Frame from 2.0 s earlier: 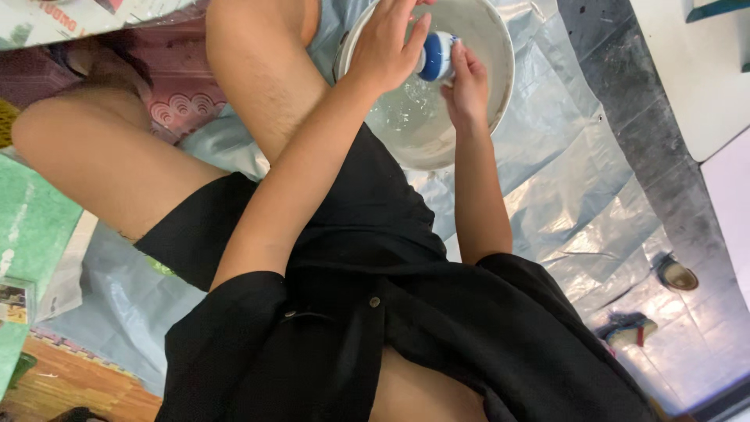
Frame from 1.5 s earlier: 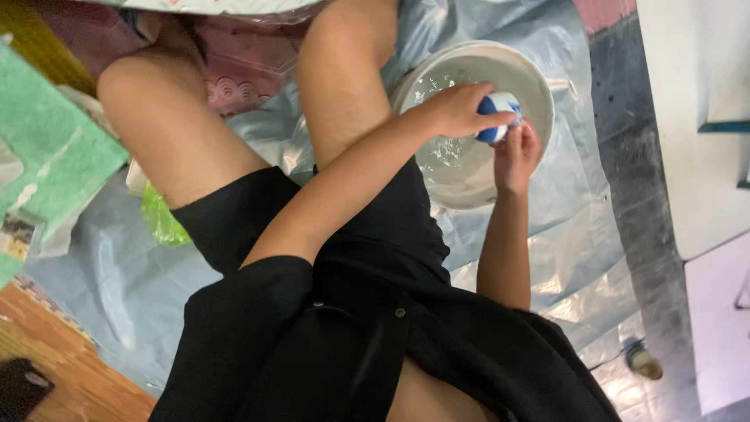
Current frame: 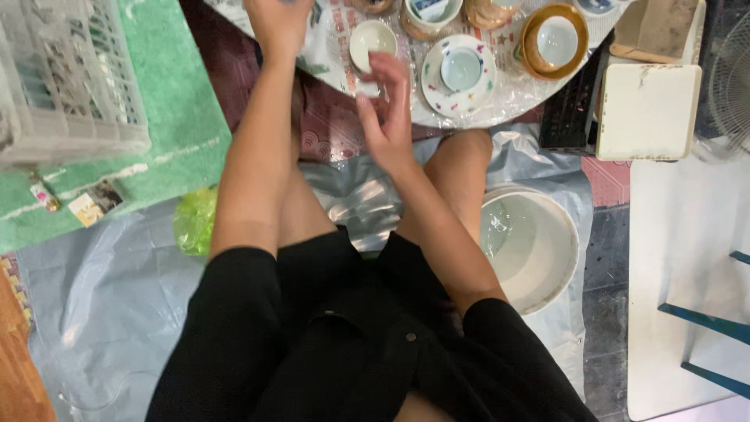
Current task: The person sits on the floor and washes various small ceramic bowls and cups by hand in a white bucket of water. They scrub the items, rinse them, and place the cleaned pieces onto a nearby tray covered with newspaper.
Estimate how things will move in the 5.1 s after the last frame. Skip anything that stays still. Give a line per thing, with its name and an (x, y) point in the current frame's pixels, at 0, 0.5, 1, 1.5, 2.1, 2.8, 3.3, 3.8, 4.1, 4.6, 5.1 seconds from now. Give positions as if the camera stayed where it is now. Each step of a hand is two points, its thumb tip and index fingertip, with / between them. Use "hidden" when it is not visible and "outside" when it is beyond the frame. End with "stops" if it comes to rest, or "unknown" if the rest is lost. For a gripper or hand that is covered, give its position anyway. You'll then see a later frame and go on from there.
white cup with red-orange band: (373, 45) (373, 45) (373, 45) (369, 43) (361, 45) (531, 221) (568, 261) (535, 247) (528, 249) (544, 255) (551, 261)
right hand: (361, 97)/(376, 62) (360, 101)/(370, 71) (388, 81)/(382, 63) (400, 73)/(387, 60) (395, 77)/(397, 81) (526, 195)/(515, 179) (562, 260)/(570, 252) (516, 247)/(526, 239) (522, 247)/(516, 241) (549, 260)/(545, 250) (572, 259)/(554, 246)

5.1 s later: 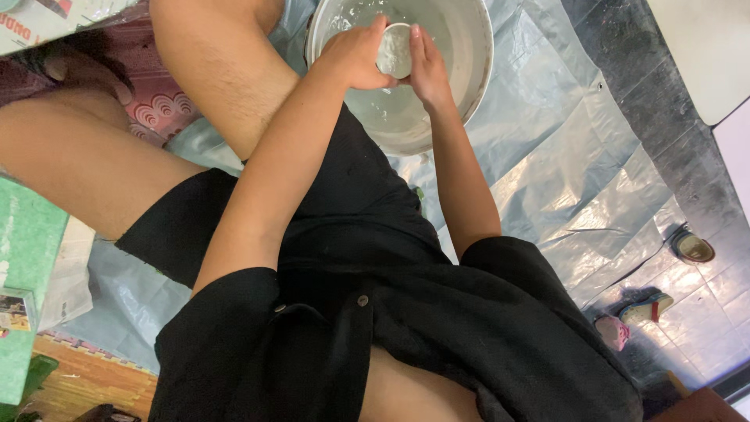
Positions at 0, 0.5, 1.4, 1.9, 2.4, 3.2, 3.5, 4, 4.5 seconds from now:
white cup with red-orange band: (395, 52) (419, 12) (404, 36) (404, 30) (397, 39) hidden hidden (391, 28) (392, 31)
left hand: (390, 86)/(383, 27) (370, 73)/(368, 15) (403, 73)/(405, 2) (404, 75)/(396, 3) (401, 70)/(390, 12) (380, 50)/(371, 17) (374, 48)/(370, 21) (380, 69)/outside (387, 71)/(392, 2)
right hand: (418, 27)/(403, 27) (413, 25)/outside (427, 19)/(417, 19) (401, 68)/(394, 46) (412, 49)/(399, 53) (360, 53)/(355, 40) (357, 68)/(358, 51) (390, 58)/(375, 44) (390, 84)/(377, 49)

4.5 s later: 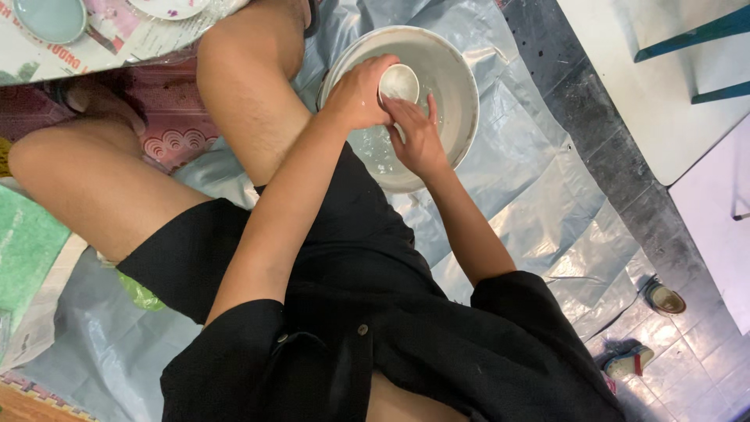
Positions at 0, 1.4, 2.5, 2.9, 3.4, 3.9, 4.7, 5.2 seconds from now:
white cup with red-orange band: (398, 86) (408, 94) (395, 96) (397, 95) (398, 96) (426, 76) (392, 102) (397, 104)
left hand: (393, 118)/(399, 63) (404, 119)/(411, 60) (376, 93)/(378, 77) (379, 93)/(387, 79) (381, 92)/(391, 75) (380, 101)/(385, 70) (376, 98)/(375, 79) (382, 91)/(379, 88)
right hand: (394, 129)/(385, 99) (411, 77)/(399, 68) (404, 102)/(397, 83) (407, 108)/(404, 76) (405, 106)/(402, 81) (432, 94)/(437, 60) (402, 102)/(395, 89) (403, 98)/(397, 89)

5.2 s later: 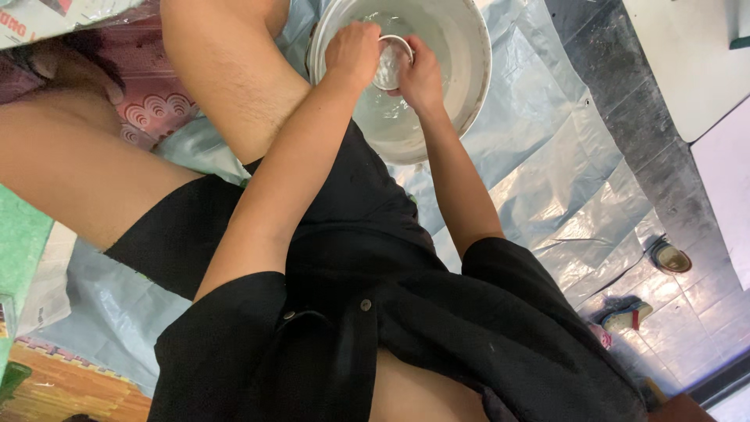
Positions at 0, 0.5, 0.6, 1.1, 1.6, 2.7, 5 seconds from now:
white cup with red-orange band: (393, 62) (395, 51) (401, 48) (406, 51) (432, 36) (402, 55) hidden
left hand: (376, 47)/(373, 43) (383, 50)/(388, 30) (383, 40)/(390, 25) (388, 57)/(398, 17) (376, 48)/(386, 6) (376, 40)/(390, 10) unknown
right hand: (400, 55)/(392, 44) (406, 52)/(397, 30) (412, 44)/(402, 27) (412, 62)/(407, 30) (447, 56)/(445, 19) (422, 69)/(420, 32) outside

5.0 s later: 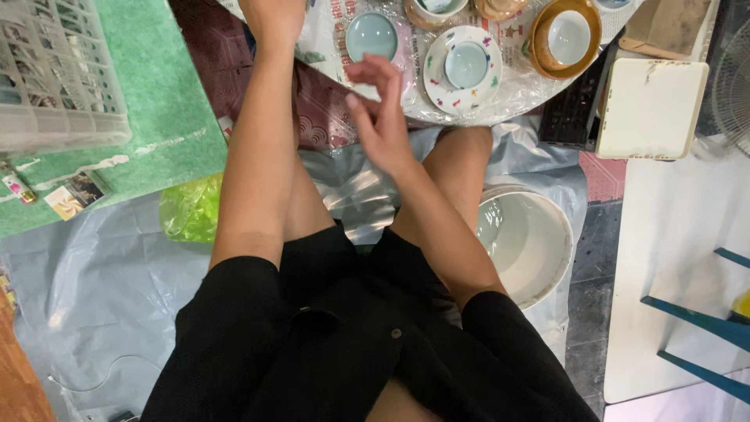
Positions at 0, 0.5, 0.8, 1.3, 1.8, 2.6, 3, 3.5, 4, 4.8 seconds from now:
small shallow pale blue dish: (371, 39) (371, 39) (371, 39) (364, 31) (461, 147) (561, 267) (524, 249) (538, 253) (558, 262) (590, 282)
right hand: (353, 99)/(370, 55) (347, 100)/(349, 69) (346, 92)/(342, 67) (355, 85)/(350, 56) (376, 82)/(399, 56) (560, 265)/(561, 255) (522, 238)/(524, 234) (529, 242)/(528, 236) (560, 255)/(550, 246) (575, 281)/(591, 273)

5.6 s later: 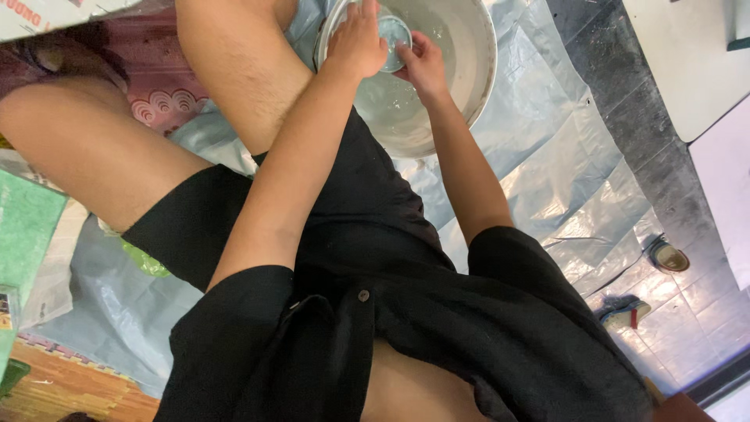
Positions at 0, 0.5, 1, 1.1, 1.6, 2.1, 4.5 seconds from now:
small shallow pale blue dish: (391, 43) (412, 30) (419, 33) (424, 33) (436, 52) (421, 61) hidden
left hand: (381, 42)/(373, 12) (408, 38)/outside (413, 42)/(409, 0) (410, 48)/outside (385, 81)/(394, 11) (394, 96)/(407, 7) outside
right hand: (399, 43)/(398, 36) (424, 26)/(416, 21) (424, 30)/(420, 26) (434, 29)/(433, 14) (445, 48)/(445, 25) (431, 47)/(435, 29) outside

